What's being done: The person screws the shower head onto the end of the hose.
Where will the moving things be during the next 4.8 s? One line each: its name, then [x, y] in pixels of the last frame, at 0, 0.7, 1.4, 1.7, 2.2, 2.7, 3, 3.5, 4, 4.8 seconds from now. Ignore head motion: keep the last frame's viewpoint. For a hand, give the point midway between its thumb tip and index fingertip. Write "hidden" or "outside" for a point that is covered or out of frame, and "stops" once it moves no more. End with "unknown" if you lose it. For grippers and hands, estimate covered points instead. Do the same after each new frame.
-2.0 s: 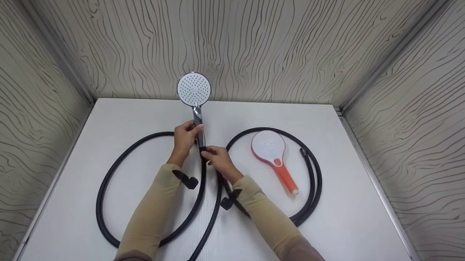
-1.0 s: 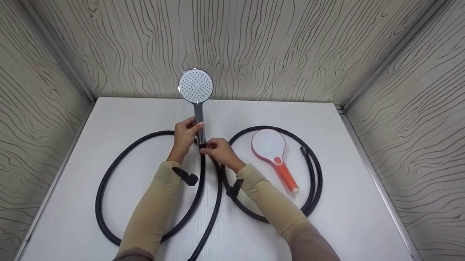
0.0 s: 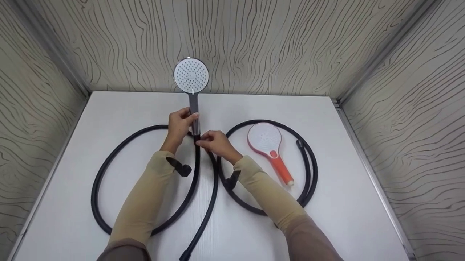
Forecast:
chrome shower head: [193, 93] [193, 93] [197, 98] [199, 103] [207, 111] [209, 114] [209, 115] [209, 115] [212, 118] [215, 122]
black shower hose: [105, 165] [106, 169] [104, 167] [103, 167] [105, 165] [105, 164] [106, 165] [110, 160] [114, 154] [113, 153]
left hand: [204, 119] [204, 118] [206, 122] [209, 127] [213, 141] [212, 149] [207, 153] [208, 152] [212, 152] [209, 156]
right hand: [204, 149] [201, 146] [202, 152] [203, 155] [208, 158] [211, 159] [212, 159] stops

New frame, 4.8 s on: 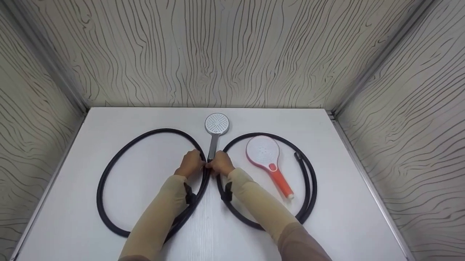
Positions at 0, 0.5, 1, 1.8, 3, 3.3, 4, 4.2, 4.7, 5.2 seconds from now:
left hand: [209, 169] [210, 168] [211, 159] [216, 153] [226, 155] [230, 156] [244, 161] [249, 164] [260, 172] [268, 177]
right hand: [214, 172] [216, 170] [219, 163] [230, 155] [240, 154] [246, 154] [262, 156] [265, 156] [276, 160] [291, 164]

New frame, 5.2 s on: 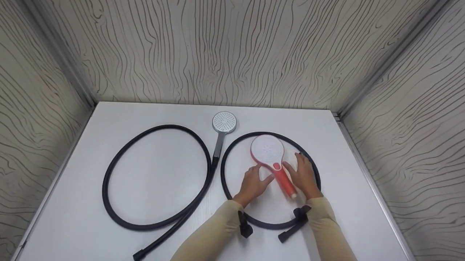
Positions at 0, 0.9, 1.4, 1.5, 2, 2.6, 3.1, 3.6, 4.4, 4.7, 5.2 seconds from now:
orange and white shower head: [273, 161] [273, 161] [273, 161] [273, 161] [274, 156] [274, 154] [272, 153] [270, 151] [267, 142] [261, 135] [251, 123]
left hand: [272, 176] [282, 183] [284, 186] [284, 187] [293, 192] [294, 191] [291, 188] [286, 188] [281, 179] [277, 173] [271, 160]
right hand: [295, 164] [304, 170] [305, 172] [304, 175] [300, 178] [295, 177] [294, 177] [297, 172] [295, 169] [295, 168] [297, 157]

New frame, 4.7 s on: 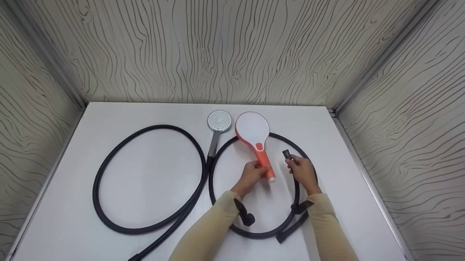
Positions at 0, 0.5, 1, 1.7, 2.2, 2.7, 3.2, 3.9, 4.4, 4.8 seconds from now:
orange and white shower head: [257, 142] [248, 129] [244, 122] [242, 118] [240, 116] [239, 118] [236, 120] stops
left hand: [274, 172] [267, 159] [265, 150] [267, 144] [266, 142] [265, 144] stops
right hand: [292, 166] [293, 156] [289, 157] [283, 161] [278, 162] [277, 163] stops

